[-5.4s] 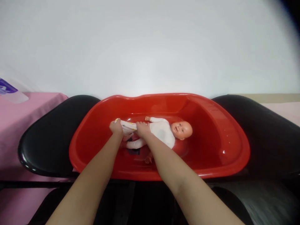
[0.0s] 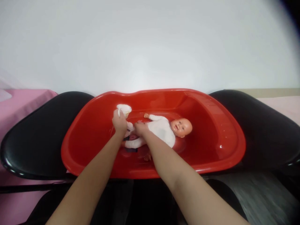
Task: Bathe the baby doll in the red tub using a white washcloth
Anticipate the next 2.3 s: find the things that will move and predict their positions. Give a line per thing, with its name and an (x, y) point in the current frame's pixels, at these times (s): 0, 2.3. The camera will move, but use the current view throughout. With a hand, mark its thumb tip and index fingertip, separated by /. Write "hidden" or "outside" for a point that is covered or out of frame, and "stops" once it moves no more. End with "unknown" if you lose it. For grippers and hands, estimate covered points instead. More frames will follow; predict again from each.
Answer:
baby doll: (161, 132) (158, 138)
white washcloth: (124, 111) (151, 120)
left hand: (120, 111)/(120, 109) (153, 112)/(150, 112)
right hand: (131, 130)/(134, 126) (154, 129)/(151, 123)

